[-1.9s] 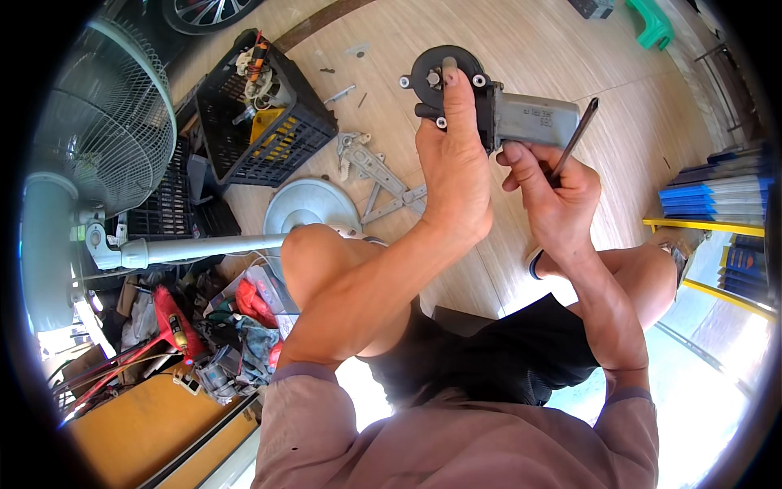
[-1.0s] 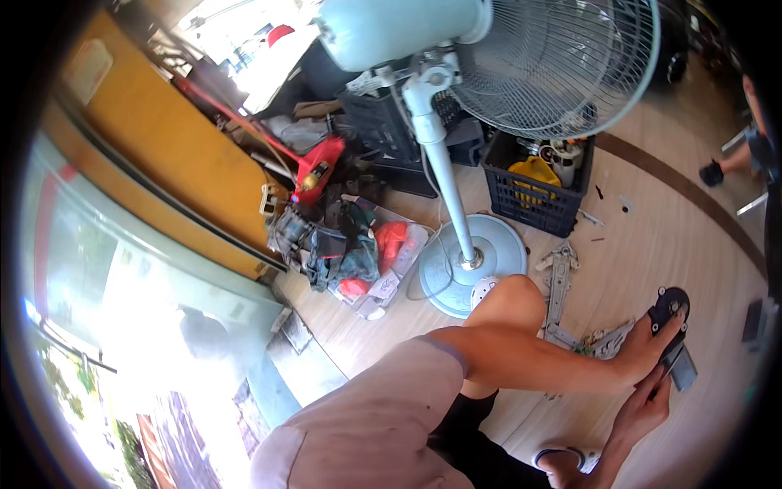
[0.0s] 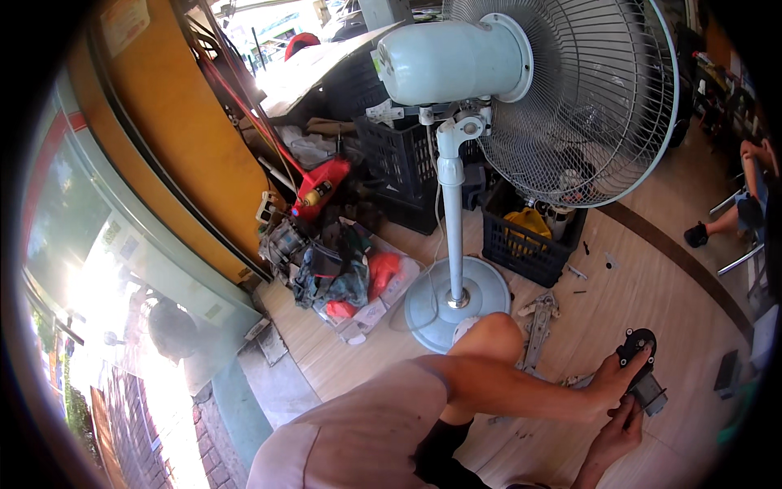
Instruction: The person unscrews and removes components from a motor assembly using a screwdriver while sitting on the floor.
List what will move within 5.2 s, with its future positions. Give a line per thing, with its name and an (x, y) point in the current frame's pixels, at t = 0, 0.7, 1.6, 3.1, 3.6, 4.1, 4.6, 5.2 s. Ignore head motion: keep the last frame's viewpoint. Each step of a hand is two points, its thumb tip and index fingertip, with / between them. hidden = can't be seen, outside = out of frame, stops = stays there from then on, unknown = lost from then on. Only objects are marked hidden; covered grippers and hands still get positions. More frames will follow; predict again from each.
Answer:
black and silver window motor: (640, 374) (642, 378) (646, 379) (649, 395) (639, 383) stops
red-handled screwdriver: (648, 405) (635, 408) (647, 412) (646, 430) (622, 414) stops
right hand: (631, 398)/(625, 397) (628, 401)/(619, 406) (633, 402)/(629, 400) (631, 410)/(626, 408) (623, 407)/(621, 405) (616, 409)/(623, 403) stops

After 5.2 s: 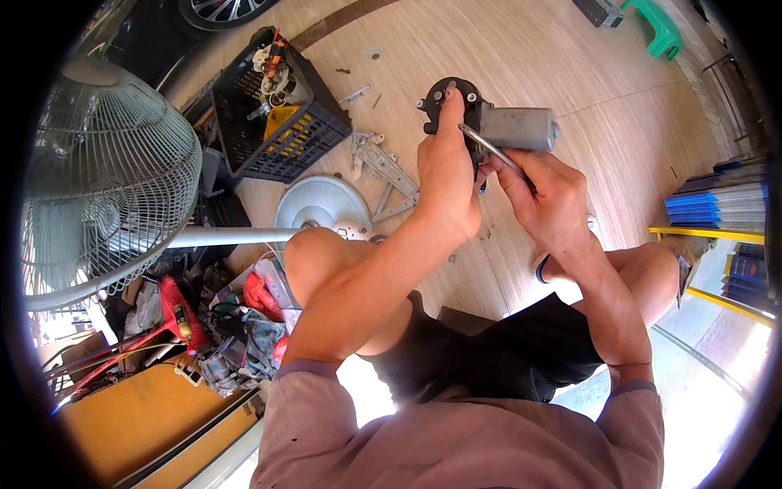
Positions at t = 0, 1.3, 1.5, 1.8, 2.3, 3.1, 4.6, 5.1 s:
black and silver window motor: (486, 126) (538, 131) (567, 126) (577, 137) (566, 160) (528, 157) (525, 180) (529, 186)
red-handled screwdriver: (508, 163) (614, 151) (647, 140) (666, 149) (679, 146) (652, 132) (732, 113) (683, 139)
left hand: (452, 92)/(478, 113) (483, 94)/(521, 135) (498, 112)/(503, 134) (546, 154)/(527, 94) (560, 172)/(545, 114) (503, 126)/(518, 121) (495, 145)/(518, 140) (507, 143)/(517, 143)
right hand: (502, 167)/(503, 150) (564, 162)/(578, 119) (588, 150)/(608, 111) (602, 152)/(619, 123) (601, 152)/(606, 140) (630, 110)/(616, 103) unknown

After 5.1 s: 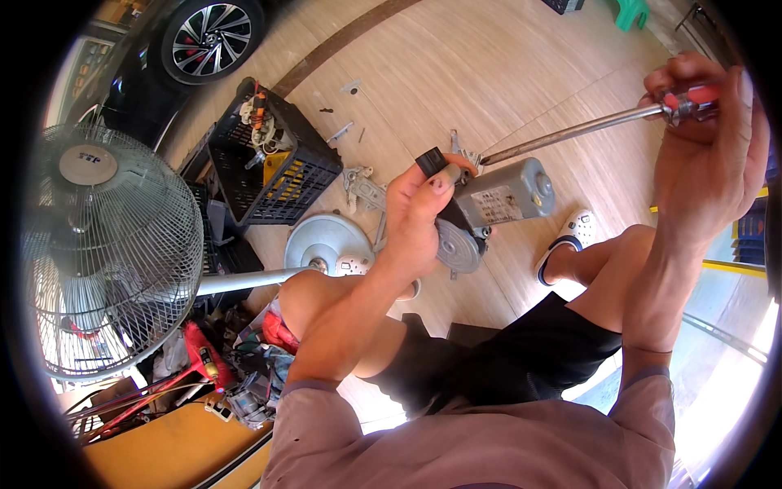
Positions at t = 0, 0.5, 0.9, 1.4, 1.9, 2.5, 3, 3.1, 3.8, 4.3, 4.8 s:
red-handled screwdriver: (623, 117) (609, 131) (601, 133) (595, 130) (589, 127) (589, 128) (592, 140) (595, 139) (601, 154) (605, 166) (608, 169)
left hand: (441, 172)/(463, 166) (445, 178)/(466, 166) (450, 178)/(472, 170) (448, 179)/(470, 172) (442, 176)/(465, 169) (443, 174)/(466, 171) (451, 173)/(472, 171) (449, 176)/(471, 171) (482, 209)/(465, 171) (486, 217)/(473, 180) (486, 221)/(471, 177)

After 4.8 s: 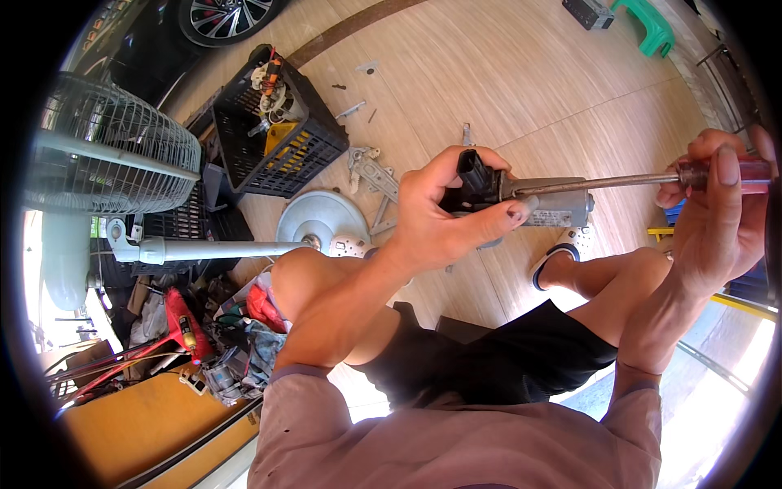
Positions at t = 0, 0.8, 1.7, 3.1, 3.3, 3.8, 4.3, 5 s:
black and silver window motor: (511, 196) (507, 190) (496, 182) (492, 178) (494, 179) (492, 183) (500, 184) (489, 180)
red-handled screwdriver: (648, 178) (638, 163) (633, 167) (633, 170) (635, 169) (631, 168) (639, 174) (626, 165)
left hand: (515, 213)/(504, 167) (511, 212)/(496, 163) (507, 202)/(490, 155) (503, 200)/(481, 150) (506, 202)/(483, 150) (503, 203)/(479, 155) (514, 206)/(487, 154) (506, 196)/(483, 151)

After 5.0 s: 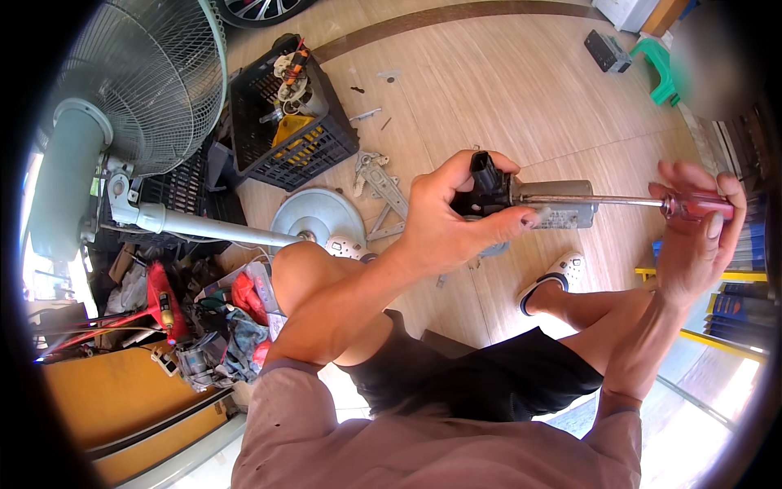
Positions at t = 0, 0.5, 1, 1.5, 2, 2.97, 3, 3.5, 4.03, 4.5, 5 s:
black and silver window motor: (514, 198) (518, 198) (523, 202) (516, 199) (509, 196) (515, 193) (513, 191) (511, 190) (510, 183) (523, 199) (508, 184)
red-handled screwdriver: (635, 200) (636, 202) (639, 204) (630, 197) (623, 191) (625, 190) (624, 188) (622, 188) (621, 185) (631, 202) (615, 189)
left hand: (528, 215)/(512, 171) (526, 216)/(514, 170) (531, 217)/(514, 176) (525, 221)/(514, 175) (522, 217)/(510, 170) (524, 213)/(510, 165) (523, 211)/(510, 162) (519, 209)/(508, 164) (523, 201)/(504, 161) (536, 217)/(515, 177) (517, 203)/(501, 158)
right hand: (708, 223)/(723, 172) (721, 213)/(731, 170) (711, 215)/(722, 165) (707, 202)/(715, 158) (706, 199)/(712, 151) (708, 208)/(707, 156) (710, 206)/(709, 153) (698, 197)/(703, 148) (693, 204)/(703, 157) (692, 230)/(704, 213) (687, 203)/(688, 160)

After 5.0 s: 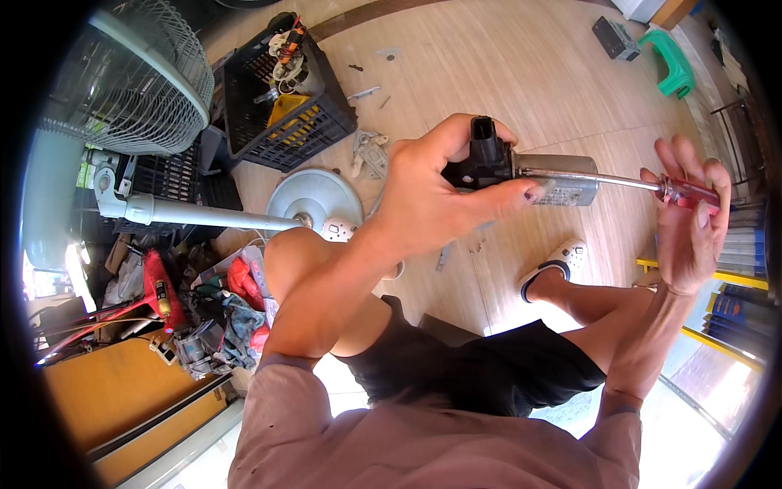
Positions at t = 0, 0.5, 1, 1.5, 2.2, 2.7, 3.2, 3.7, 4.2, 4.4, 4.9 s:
black and silver window motor: (516, 171) (521, 180) (523, 180) (525, 182) (518, 170) (523, 175) (527, 186) (506, 170) (454, 227) (465, 239) (477, 219)
red-handled screwdriver: (629, 182) (637, 189) (639, 187) (635, 185) (633, 177) (633, 181) (634, 186) (612, 180) (546, 247) (549, 257) (550, 249)
left hand: (525, 192)/(508, 142) (528, 201)/(508, 151) (534, 201)/(509, 152) (524, 200)/(513, 152) (523, 193)/(509, 142) (528, 196)/(511, 152) (531, 205)/(516, 161) (506, 191)/(492, 147) (453, 248)/(446, 200) (463, 257)/(458, 211) (472, 240)/(468, 196)
right hand: (704, 205)/(707, 159) (707, 202)/(705, 166) (710, 207)/(715, 167) (708, 205)/(711, 166) (705, 195)/(711, 152) (703, 197)/(706, 160) (699, 186)/(702, 159) (670, 203)/(673, 170) (562, 262)/(584, 226) (562, 273)/(583, 241) (572, 266)/(572, 269)

